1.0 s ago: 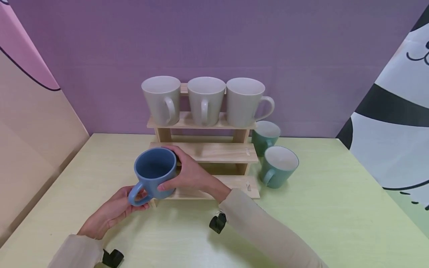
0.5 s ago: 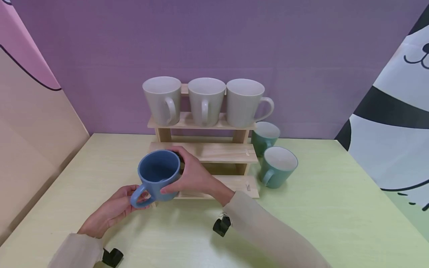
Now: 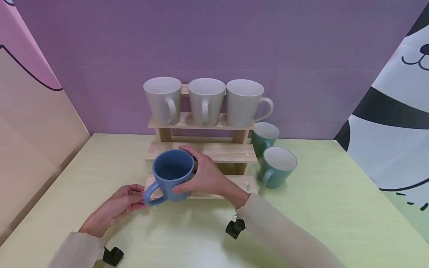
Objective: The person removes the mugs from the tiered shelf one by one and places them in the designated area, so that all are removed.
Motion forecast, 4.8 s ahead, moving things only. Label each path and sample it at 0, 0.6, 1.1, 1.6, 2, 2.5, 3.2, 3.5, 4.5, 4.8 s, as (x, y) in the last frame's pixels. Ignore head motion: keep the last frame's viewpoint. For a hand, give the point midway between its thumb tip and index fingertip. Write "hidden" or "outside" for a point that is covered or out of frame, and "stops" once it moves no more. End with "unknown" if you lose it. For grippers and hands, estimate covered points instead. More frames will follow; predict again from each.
blue mug: (174, 175) (195, 173) (213, 173) (233, 176) (249, 180) (266, 185) (285, 189) (291, 192) (301, 195) (307, 194)
right hand: (186, 166) (204, 165) (223, 165) (242, 167) (259, 171) (275, 177) (294, 182) (301, 185) (309, 188) (316, 187)

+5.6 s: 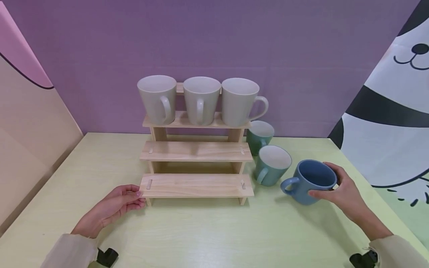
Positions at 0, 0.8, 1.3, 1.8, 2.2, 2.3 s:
blue mug: (313, 182) (316, 170) (311, 162) (308, 151) (306, 146) (306, 146)
right hand: (322, 175) (323, 163) (319, 154) (316, 143) (315, 138) (315, 137)

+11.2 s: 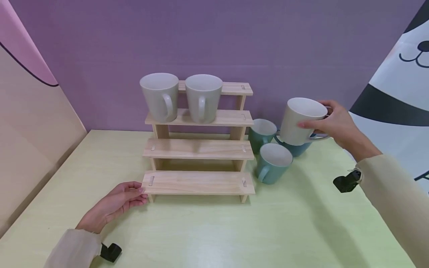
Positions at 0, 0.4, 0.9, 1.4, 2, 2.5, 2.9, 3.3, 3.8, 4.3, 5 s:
white mug: (302, 121) (309, 128) (314, 135) (316, 142) (314, 151) (313, 156) (312, 159) stops
right hand: (311, 114) (318, 120) (321, 128) (324, 136) (325, 144) (323, 149) (323, 152) (322, 153) (322, 153) (323, 153) (321, 141)

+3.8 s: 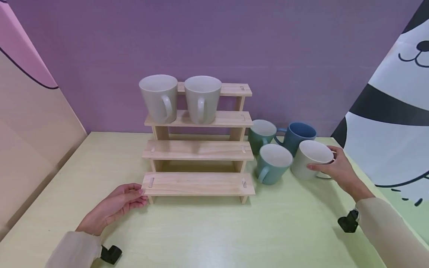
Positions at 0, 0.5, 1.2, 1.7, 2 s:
right hand: (321, 153) (322, 153) (321, 141) (314, 131) (310, 124)

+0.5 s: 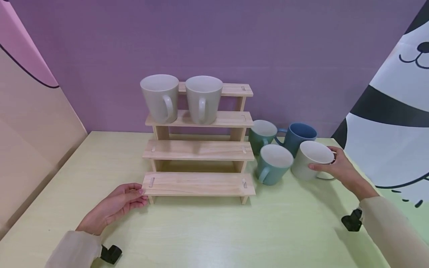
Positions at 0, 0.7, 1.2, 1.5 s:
right hand: (323, 154) (321, 142) (315, 132) (310, 125)

